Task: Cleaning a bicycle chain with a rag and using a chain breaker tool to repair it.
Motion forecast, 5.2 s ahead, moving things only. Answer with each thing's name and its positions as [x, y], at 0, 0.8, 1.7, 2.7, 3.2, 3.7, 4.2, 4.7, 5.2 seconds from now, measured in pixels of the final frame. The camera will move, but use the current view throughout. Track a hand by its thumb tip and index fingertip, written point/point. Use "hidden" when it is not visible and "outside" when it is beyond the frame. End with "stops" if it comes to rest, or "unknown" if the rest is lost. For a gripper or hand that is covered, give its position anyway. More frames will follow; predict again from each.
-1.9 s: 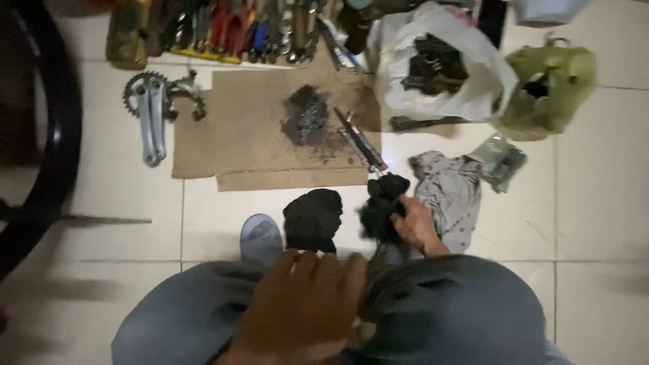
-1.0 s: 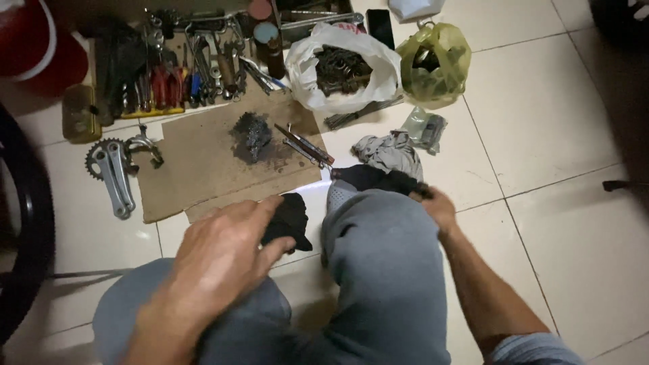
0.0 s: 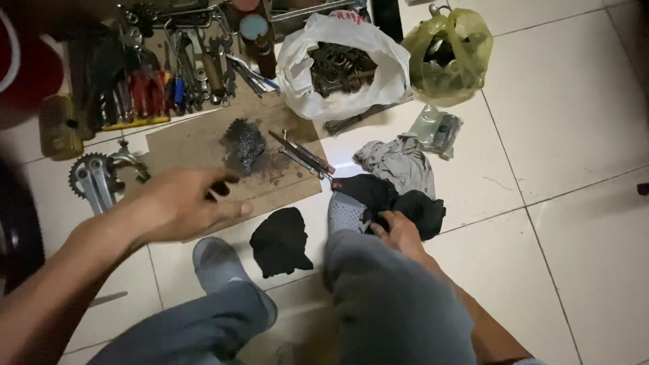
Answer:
black cloth with red tag: [398, 205] [383, 211] stops
white plastic bag of parts: [343, 67] [341, 60] [327, 64] [334, 76] [327, 64] [329, 65] [328, 65] stops
bottom bracket axle: hidden [324, 76] [324, 76] [324, 76] [317, 80] [327, 73] [327, 72] [275, 82] [233, 116]
left hand: [253, 207]/[243, 175] [299, 90]/[289, 91] [263, 84]/[251, 73] [270, 100]/[257, 78] [268, 86]/[257, 72] [266, 84]/[257, 72] [268, 85]/[259, 72] [271, 100]/[286, 129] [263, 150]/[265, 148]
right hand: [373, 225]/[379, 214] [331, 128]/[334, 105] [316, 100]/[315, 87] [319, 102]/[327, 100] [311, 101]/[324, 95] [327, 96]/[333, 93] [331, 98]/[336, 95] [299, 136]/[300, 136] [283, 162]/[287, 158]

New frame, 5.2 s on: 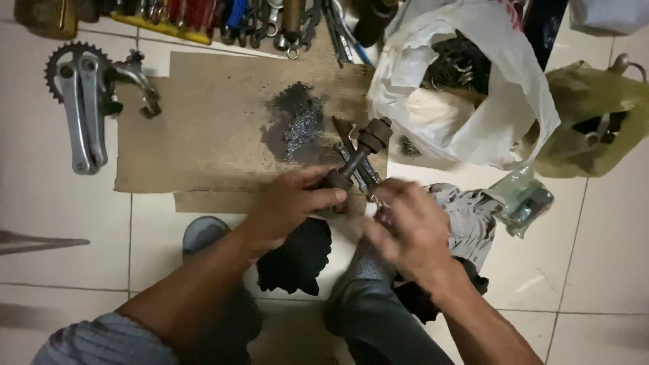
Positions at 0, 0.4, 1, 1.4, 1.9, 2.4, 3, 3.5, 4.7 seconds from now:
white plastic bag of parts: [458, 86] [458, 86] [458, 86] [458, 86] [458, 86] [458, 86] [476, 76] [479, 77] [492, 64]
bottom bracket axle: [356, 160] [326, 171] [303, 168] [312, 170] [330, 173] [437, 144] [441, 107] [450, 90] [450, 90]
left hand: [350, 192]/[340, 169] [322, 208]/[316, 168] [294, 203]/[287, 152] [312, 208]/[292, 153] [314, 172]/[296, 145] [369, 115]/[344, 89] [437, 63]/[437, 33] [447, 51]/[451, 11] [436, 34]/outside
right hand: [365, 211]/[373, 209] [394, 141]/[386, 131] [363, 161]/[364, 140] [375, 161]/[368, 151] [375, 180]/[371, 166] [480, 166]/[476, 147] [466, 112]/[466, 107] [524, 75]/[575, 45] [465, 72]/[461, 69]

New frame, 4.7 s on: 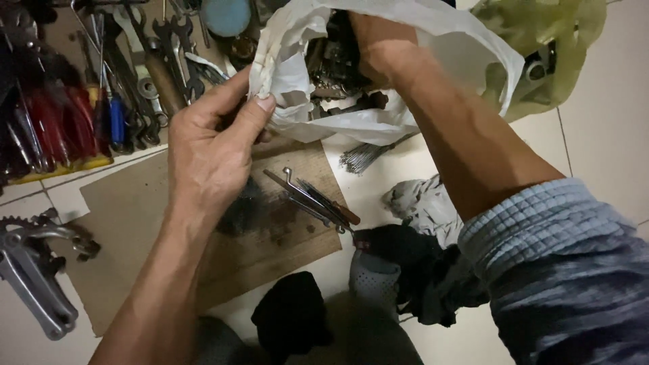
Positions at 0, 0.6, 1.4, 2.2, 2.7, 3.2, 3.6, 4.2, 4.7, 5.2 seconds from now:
white plastic bag of parts: [377, 66] [379, 68] [378, 69] [383, 70] [376, 77] [376, 77] [375, 76] [374, 81] stops
bicycle chain: [340, 56] [339, 60] [362, 79] [444, 41] [449, 71] [391, 95] [389, 91] [389, 95] [417, 107] [409, 126]
left hand: [270, 103]/[256, 62] [273, 106]/[261, 64] [271, 111]/[262, 73] [288, 118]/[281, 80] [303, 117]/[293, 79] [311, 126]/[304, 90] [312, 131]/[305, 96] [313, 138]/[311, 107] stops
right hand: [375, 61]/[371, 57] [364, 62]/[349, 24] [394, 108]/[366, 63] [440, 33]/[440, 17] [442, 64]/[437, 61] [376, 101]/[382, 87] [385, 97]/[396, 61] [377, 104]/[376, 81] [396, 114]/[427, 69] [386, 134]/[410, 76]

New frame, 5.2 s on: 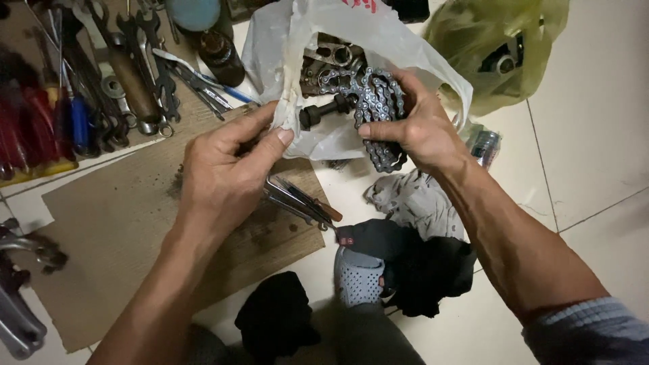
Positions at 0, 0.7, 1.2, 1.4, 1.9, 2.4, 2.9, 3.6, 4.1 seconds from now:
small black rag: [275, 314] [275, 314] [275, 314] [275, 314] [275, 314] [267, 324] [174, 274] [156, 221] [129, 219]
bicycle chain: [379, 117] [377, 147] [346, 206] [323, 237] [240, 341] [147, 336] [128, 320] [144, 309] [140, 309]
left hand: [286, 135]/[282, 101] [339, 199]/[326, 184] [349, 239]/[337, 213] [332, 262]/[329, 230] outside/[254, 329] [155, 357]/[159, 321] [143, 332]/[138, 306] [150, 314]/[150, 298] [146, 313]/[143, 297]
right hand: [361, 128]/[383, 69] [352, 165]/[384, 113] [323, 220]/[343, 196] [302, 245]/[331, 210] [260, 331]/[252, 299] [277, 341]/[261, 322] [193, 291]/[162, 272] [131, 257]/[104, 240] [98, 207]/[91, 179]

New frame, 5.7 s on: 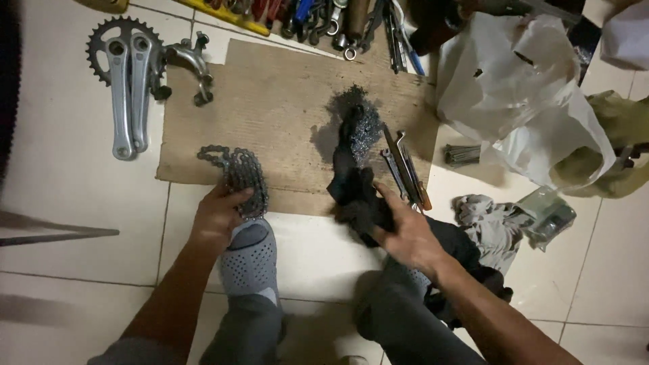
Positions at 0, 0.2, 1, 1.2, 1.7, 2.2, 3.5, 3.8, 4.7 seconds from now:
small black rag: [357, 195] [354, 196] [462, 232] [381, 281] [341, 271] stops
bicycle chain: [242, 180] [245, 180] [235, 176] [254, 169] [296, 172] [317, 186] [296, 180] stops
left hand: [259, 186]/[240, 181] [261, 195]/[252, 185] [250, 188]/[251, 176] [261, 183]/[262, 160] [302, 193]/[300, 171] [324, 193]/[322, 173] [294, 174]/[289, 160] [295, 173]/[294, 159] [308, 178]/[296, 158]
right hand: [371, 234]/[377, 186] [351, 223]/[369, 192] [552, 229]/[525, 189] [421, 310]/[404, 279] [343, 245]/[350, 210] [327, 184]/[331, 170] [351, 186]/[360, 178] [350, 194]/[343, 194] [321, 215]/[326, 218]

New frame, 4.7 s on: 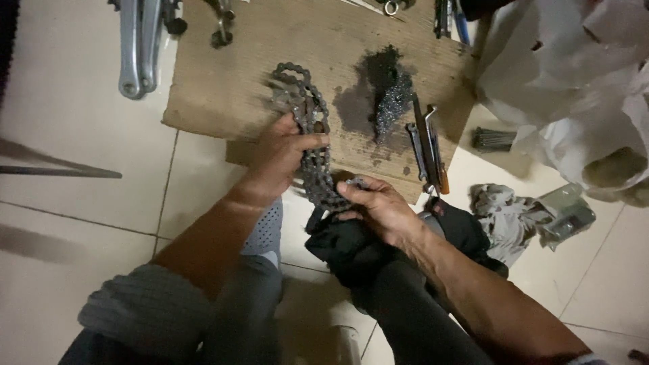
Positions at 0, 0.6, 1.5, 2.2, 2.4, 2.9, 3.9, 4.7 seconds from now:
bicycle chain: [314, 147] [306, 110] [302, 107] [304, 107] [303, 109] [302, 105] [301, 120] [301, 108]
steel wool scourer: [392, 104] [392, 109] [356, 159] [349, 135] [350, 135] [332, 132] [325, 145] [325, 132]
left hand: [329, 142]/[318, 118] [324, 127]/[304, 92] [304, 143]/[293, 130] [306, 139]/[293, 129] [302, 141]/[293, 129] [299, 130]/[290, 116] [296, 113]/[284, 107] [294, 123]/[286, 106]
right hand: [338, 184]/[342, 187] [401, 139]/[385, 104] [378, 169]/[371, 151] [357, 162]/[358, 132] [354, 164]/[362, 129] [318, 152]/[331, 131] [314, 157]/[318, 130] [316, 155]/[322, 119]

